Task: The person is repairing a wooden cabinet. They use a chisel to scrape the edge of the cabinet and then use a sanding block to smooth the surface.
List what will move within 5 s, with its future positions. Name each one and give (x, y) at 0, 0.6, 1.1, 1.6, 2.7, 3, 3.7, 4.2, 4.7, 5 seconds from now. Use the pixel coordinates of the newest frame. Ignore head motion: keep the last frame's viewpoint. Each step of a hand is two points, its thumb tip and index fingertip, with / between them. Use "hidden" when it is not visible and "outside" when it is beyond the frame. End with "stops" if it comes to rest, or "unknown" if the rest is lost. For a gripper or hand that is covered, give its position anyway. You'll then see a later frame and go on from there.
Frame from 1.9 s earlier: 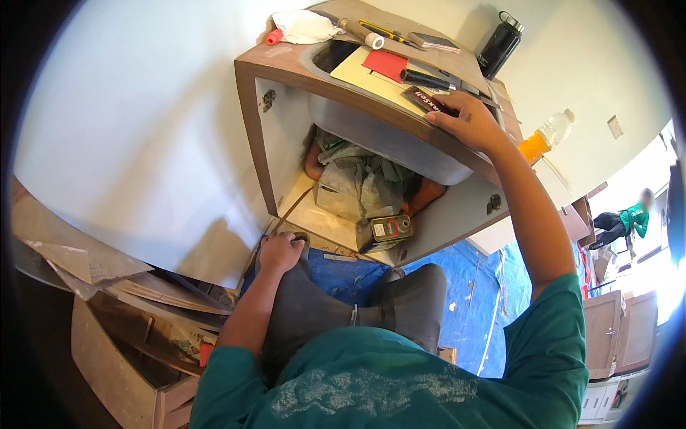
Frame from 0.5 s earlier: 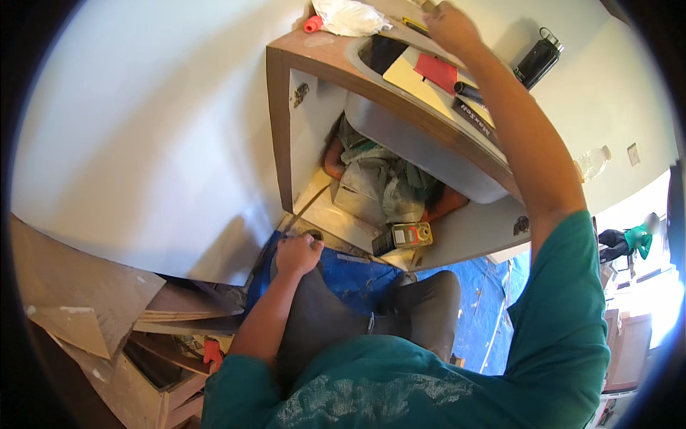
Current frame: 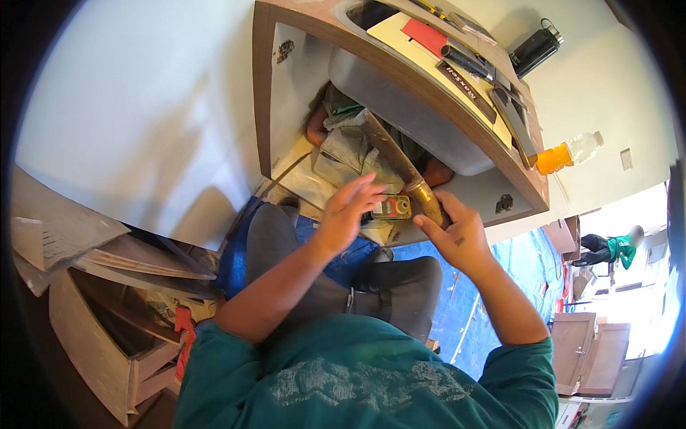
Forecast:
chisel with brass-collared handle: (413, 180) (434, 148) (432, 135) (432, 133) (440, 134) (440, 137) (438, 136) (437, 130) stops
left hand: (363, 184)/(373, 177) (415, 117)/(426, 113) (413, 109)/(431, 103) (418, 107)/(440, 113) (428, 110)/(444, 117) (427, 113)/(444, 121) (425, 110)/(443, 121) (423, 106)/(443, 112) stops
right hand: (419, 222)/(428, 201) (452, 199)/(458, 169) (458, 190)/(462, 167) (460, 183)/(465, 168) (468, 181)/(471, 169) (467, 184)/(470, 172) (464, 183)/(468, 170) (465, 177)/(469, 166) stops

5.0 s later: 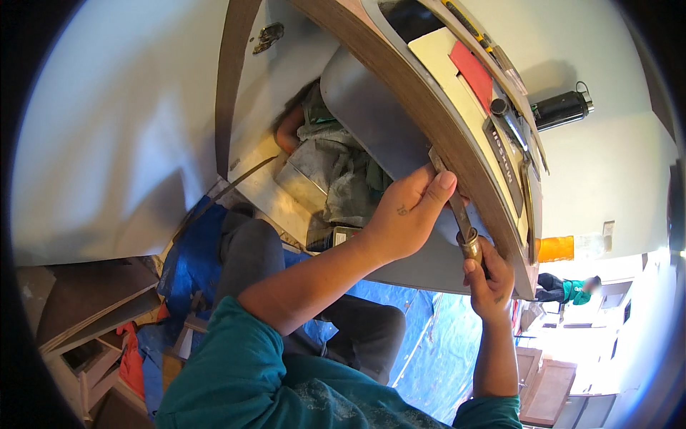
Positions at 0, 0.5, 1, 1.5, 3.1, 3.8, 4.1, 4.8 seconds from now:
left hand: (449, 174)/(465, 180) (446, 172)/(463, 183) (445, 163)/(458, 178) (446, 159)/(463, 164) (445, 165)/(460, 168) (446, 160)/(460, 164) (445, 163)/(460, 166) (445, 157)/(460, 161)

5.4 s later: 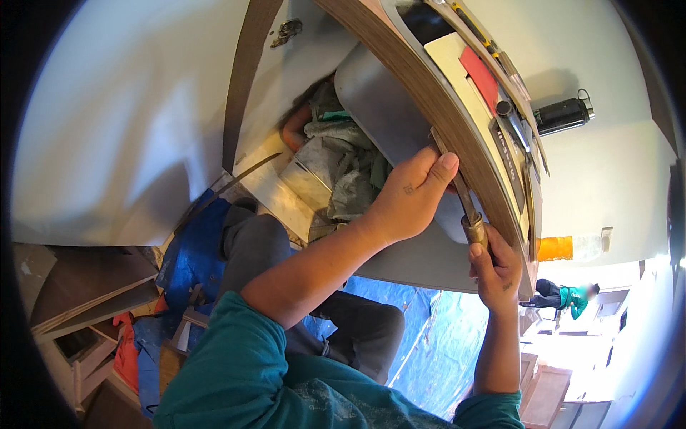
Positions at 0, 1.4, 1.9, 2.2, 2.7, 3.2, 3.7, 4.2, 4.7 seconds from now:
chisel with brass-collared handle: (468, 209) (468, 207) (468, 206) (468, 205) (490, 269) (491, 267) (487, 267) (485, 272) (477, 274)
left hand: (452, 156)/(463, 163) (448, 152)/(463, 155) (446, 145)/(461, 152) (445, 141)/(459, 150) (427, 128)/(432, 119) (437, 141)/(434, 128) (424, 128)/(432, 129) (417, 126)/(426, 139) (410, 124)/(408, 141)
right hand: (474, 245)/(474, 230) (473, 242)/(473, 227) (473, 240)/(473, 227) (473, 240)/(472, 226) (485, 304)/(475, 282) (483, 303)/(472, 286) (479, 303)/(469, 287) (479, 305)/(468, 287) (475, 307)/(464, 288)

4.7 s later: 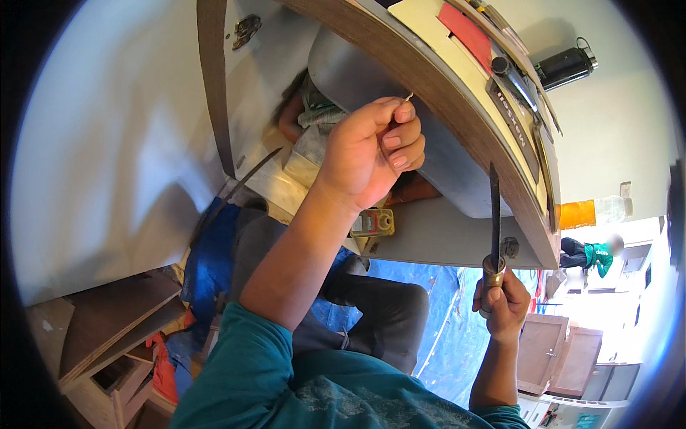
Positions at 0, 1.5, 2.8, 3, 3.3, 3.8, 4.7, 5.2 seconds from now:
chisel with brass-collared handle: (495, 253) (483, 261) (501, 259) (506, 258) (508, 254) (518, 247) (480, 191) (477, 185)
left hand: (394, 100)/(394, 120) (381, 89)/(395, 94) (393, 105)/(420, 97) (411, 121)/(426, 98) (454, 153)/(432, 94) (468, 173)/(434, 101) (456, 149)/(458, 120) (449, 136)/(458, 127)
right hand: (495, 291)/(483, 268) (486, 297)/(477, 269) (495, 299)/(482, 278) (499, 297)/(486, 274) (498, 296)/(488, 271) (505, 290)/(499, 263) (496, 232)/(493, 209) (493, 227)/(489, 206)

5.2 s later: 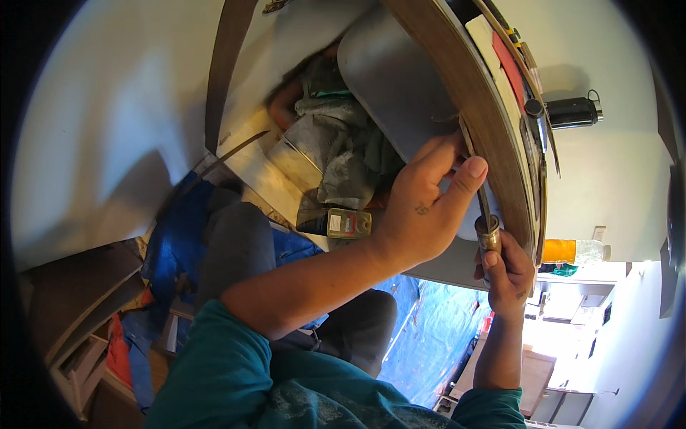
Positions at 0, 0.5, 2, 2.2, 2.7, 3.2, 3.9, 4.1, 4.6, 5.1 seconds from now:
left hand: (480, 163)/(484, 154) (481, 159)/(479, 160) (468, 153)/(473, 149) (470, 155)/(475, 160) (468, 155)/(473, 158) (470, 148)/(476, 151) (470, 141)/(482, 135) (470, 146)/(480, 138) (472, 144)/(479, 136) (470, 139)/(483, 137)
right hand: (490, 253)/(485, 231) (487, 250)/(484, 232) (482, 244)/(481, 229) (482, 245)/(482, 231) (482, 244)/(481, 230) stops

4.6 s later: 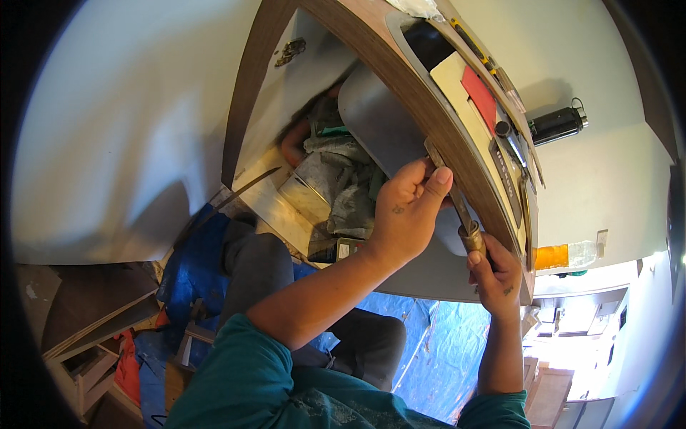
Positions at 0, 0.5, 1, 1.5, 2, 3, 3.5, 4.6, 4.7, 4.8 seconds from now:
left hand: (445, 168)/(455, 160) (444, 164)/(458, 161) (446, 172)/(459, 164) (446, 167)/(461, 163) (445, 163)/(460, 158) (451, 174)/(465, 172) (450, 178)/(461, 178) (443, 156)/(461, 169) stops

